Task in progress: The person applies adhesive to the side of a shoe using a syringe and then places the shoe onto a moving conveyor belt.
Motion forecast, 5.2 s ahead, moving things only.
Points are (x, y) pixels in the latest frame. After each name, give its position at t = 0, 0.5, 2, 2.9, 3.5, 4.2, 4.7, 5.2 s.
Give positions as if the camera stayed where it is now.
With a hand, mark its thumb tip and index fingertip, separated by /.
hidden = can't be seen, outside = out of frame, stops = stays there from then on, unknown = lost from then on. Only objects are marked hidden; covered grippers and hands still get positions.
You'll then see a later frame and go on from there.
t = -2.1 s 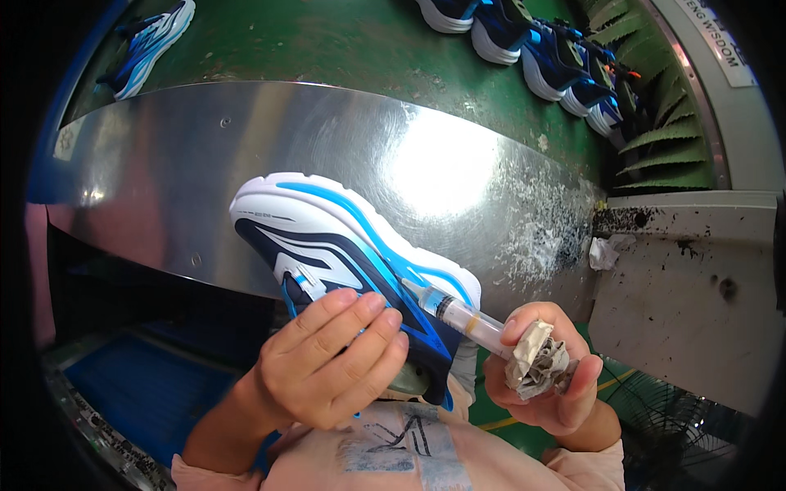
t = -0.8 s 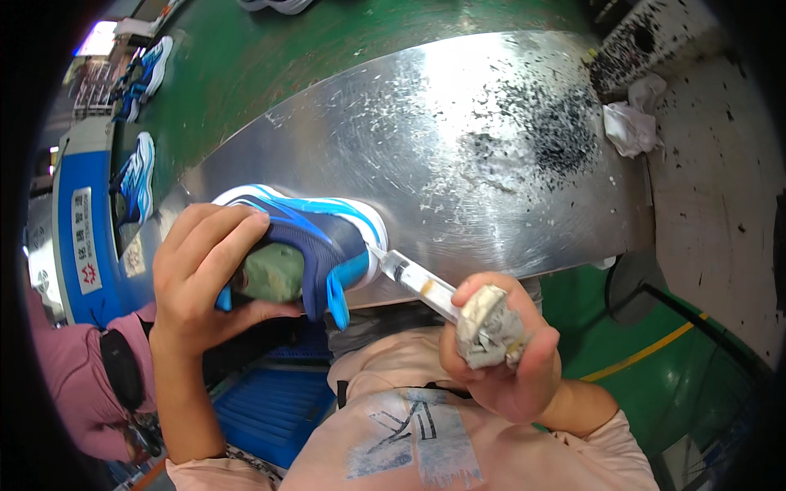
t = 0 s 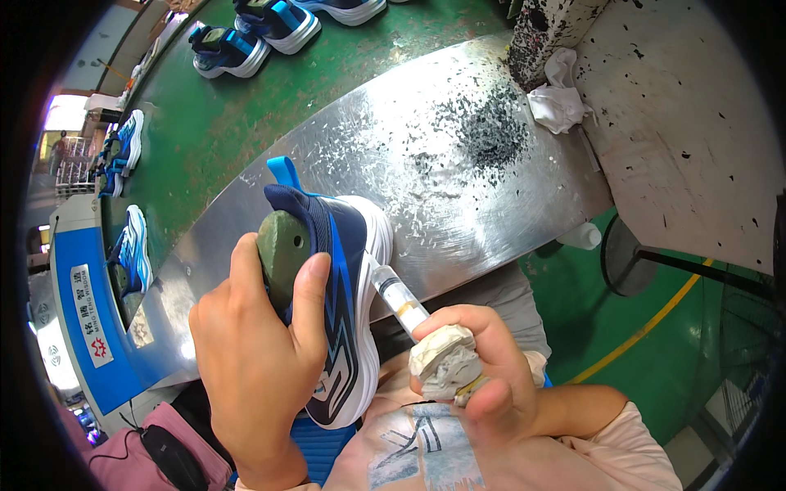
glue syringe with taped plunger: (415, 320) (456, 299) (387, 373) (419, 384) (396, 338) (400, 227) (325, 232) (315, 238)
blue and white sneaker: (334, 295) (312, 299) (287, 354) (282, 331) (281, 283) (246, 269) (258, 275) (255, 275)
left hand: (316, 261)/(271, 255) (310, 295)/(265, 224) (292, 387)/(271, 398) (289, 374)/(227, 352) (259, 315)/(224, 247) (207, 270)/(191, 244) (227, 274)/(206, 250) (222, 275)/(202, 253)
right hand: (500, 401)/(414, 319) (572, 272)/(471, 292) (510, 462)/(413, 371) outside/(431, 406) (445, 473)/(393, 355) (374, 280)/(400, 184) (314, 293)/(318, 202) (310, 298)/(304, 222)

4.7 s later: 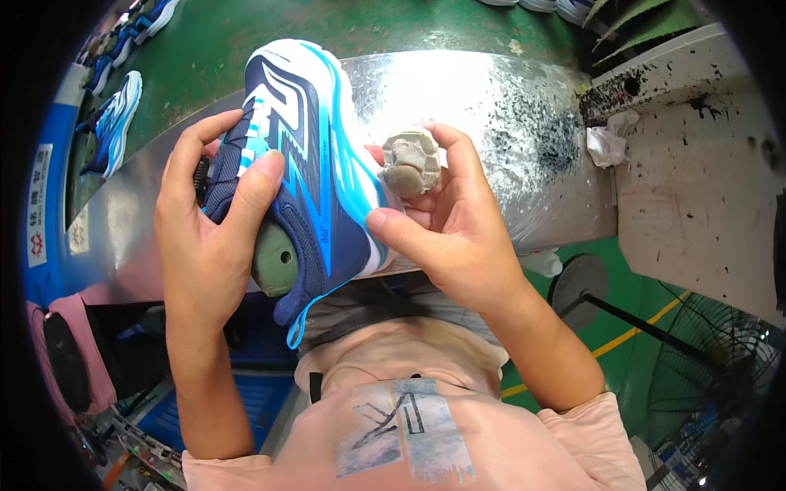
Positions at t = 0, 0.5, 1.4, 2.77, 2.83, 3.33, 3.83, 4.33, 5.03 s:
glue syringe with taped plunger: (411, 160) (400, 160) (548, 161) (537, 203) (545, 206) (499, 202) (494, 211) (591, 149) (528, 172)
blue and white sneaker: (305, 178) (301, 178) (165, 155) (323, 144) (324, 144) (318, 147) (316, 148) (294, 172) outside
left hand: (272, 160)/(242, 126) (261, 160)/(234, 128) (173, 88)/(189, 78) (259, 170)/(223, 141) (262, 167)/(225, 137) (262, 170)/(230, 140) (262, 171)/(229, 141) (237, 201)/(210, 156) outside
right hand: (374, 220)/(407, 129) (366, 225)/(388, 141) (502, 222)/(533, 169) (535, 270)/(527, 196) (587, 267)/(531, 202) (616, 185)/(507, 185) (633, 216)/(475, 211) (655, 204)/(583, 140) (492, 223)/(513, 176)

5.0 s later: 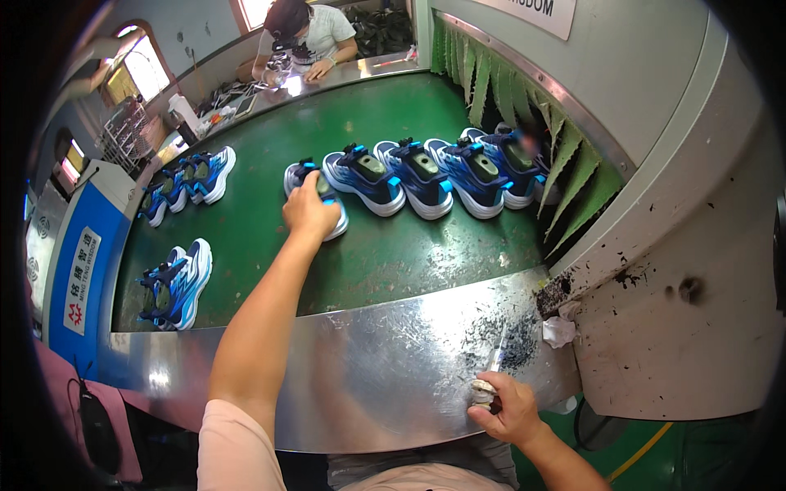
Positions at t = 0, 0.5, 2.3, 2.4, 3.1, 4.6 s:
glue syringe with taped plunger: (490, 372) (487, 377) (514, 361) (513, 360) (512, 353) (506, 354)
blue and white sneaker: (316, 199) (327, 198) (341, 210) stops
left hand: (324, 199)/(311, 173) (340, 184)/(326, 172) (241, 307)/(237, 309) (241, 307)/(237, 309) (242, 314)/(236, 310) (191, 303)/(181, 310)
right hand: (464, 411)/(480, 377) (462, 410)/(477, 378) (483, 387)/(506, 360) (482, 387)/(504, 360) (484, 385)/(503, 353) (481, 377)/(497, 350)

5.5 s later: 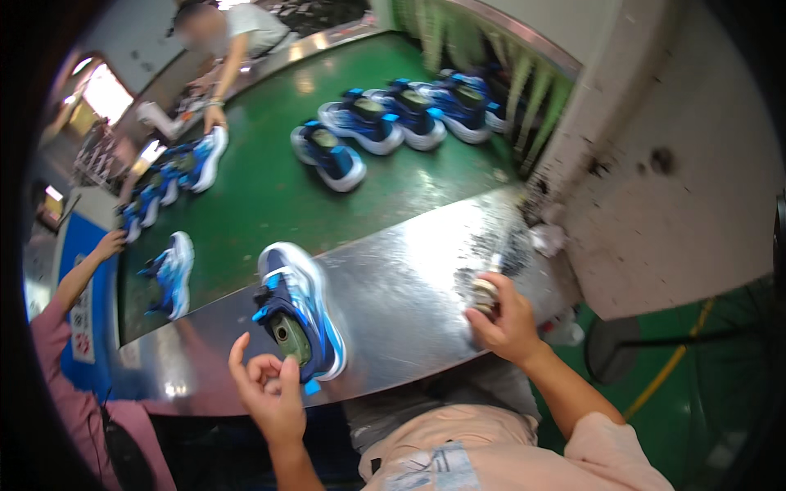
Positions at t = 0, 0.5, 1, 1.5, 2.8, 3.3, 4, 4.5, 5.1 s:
glue syringe with taped plunger: (489, 282) (542, 273) (365, 320) (275, 342) (399, 381) (464, 372) (474, 345) (489, 348) (496, 347)
blue and white sneaker: (298, 313) (347, 330) (316, 375) (327, 375) (330, 378) (345, 370) (400, 331) (444, 342) (398, 349)
left hand: (291, 362)/(248, 337) (350, 354)/(348, 314) (378, 418)/(381, 415) (391, 426)/(392, 416) (377, 422)/(377, 420) (366, 413)/(369, 406) (368, 370)/(368, 316) (418, 345)/(381, 308) (413, 357)/(397, 312)
right hand: (467, 311)/(480, 280) (574, 267)/(543, 265) (419, 256)/(360, 306) (257, 272)/(264, 328) (450, 381)/(416, 376) (549, 347)/(474, 369) (533, 339)/(470, 345) (540, 367)/(479, 351) (549, 325)/(508, 338)

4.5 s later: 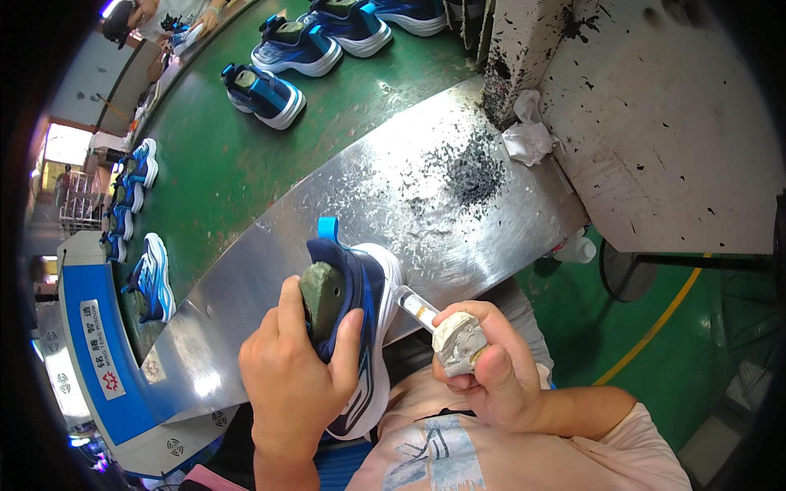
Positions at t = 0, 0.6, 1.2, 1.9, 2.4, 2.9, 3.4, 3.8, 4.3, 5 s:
glue syringe with taped plunger: (434, 319) (466, 300) (265, 388) (443, 350) (403, 339) (442, 240) (441, 245) (450, 249) (447, 221) (511, 215)
blue and white sneaker: (354, 325) (321, 329) (310, 380) (301, 365) (309, 319) (204, 209) (230, 128) stops
blue and white sneaker: (150, 280) (150, 280) (150, 280) (150, 280) (150, 280) (150, 280) (150, 280) (160, 278) (211, 289) (276, 336)
left hand: (351, 317)/(297, 281) (342, 337)/(305, 286) (324, 420)/(318, 425) (322, 396)/(272, 392) (299, 353)/(255, 314) (192, 209)/(191, 194) (225, 130)/(214, 137) (155, 297)/(149, 302) (215, 337)/(199, 340) (288, 365)/(282, 346)
right hand: (504, 352)/(431, 316) (534, 264)/(476, 289) (246, 387)/(285, 379) (547, 358)/(457, 347) (447, 404)/(413, 346) (433, 320)/(435, 248) (431, 287)/(432, 244) (433, 294)/(435, 251) (431, 277)/(436, 225) (518, 217)/(506, 197)

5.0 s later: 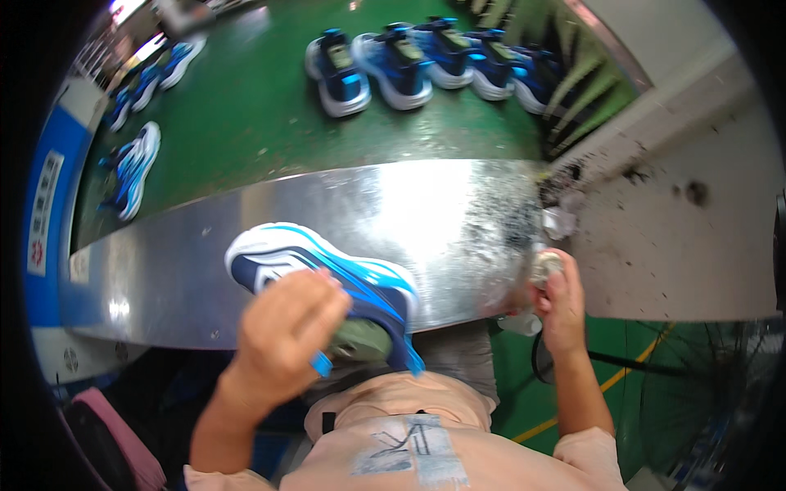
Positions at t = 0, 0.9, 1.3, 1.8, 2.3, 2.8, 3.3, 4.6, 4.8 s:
glue syringe with taped plunger: (540, 266) (238, 266) (220, 274) (334, 297) (392, 336) (458, 332) (469, 311) (476, 337) (483, 287)
blue and white sneaker: (332, 288) (338, 313) (338, 306) (326, 313) (324, 317) (328, 315) (350, 295) (406, 305) (394, 264)
left hand: (326, 323)/(340, 300) (359, 368)/(362, 359) (360, 372)/(361, 361) (347, 371)/(353, 365) (341, 370)/(346, 358) (345, 366)/(338, 339) (352, 341)/(341, 280) (399, 258)/(383, 241) (421, 352)/(449, 296)
right hand: (549, 269)/(539, 254) (251, 173)/(229, 256) (185, 202)/(236, 258) (369, 282)/(358, 290) (475, 348)/(408, 333) (552, 322)/(465, 334) (542, 312)/(465, 315) (543, 362)/(479, 340) (527, 278)/(497, 276)

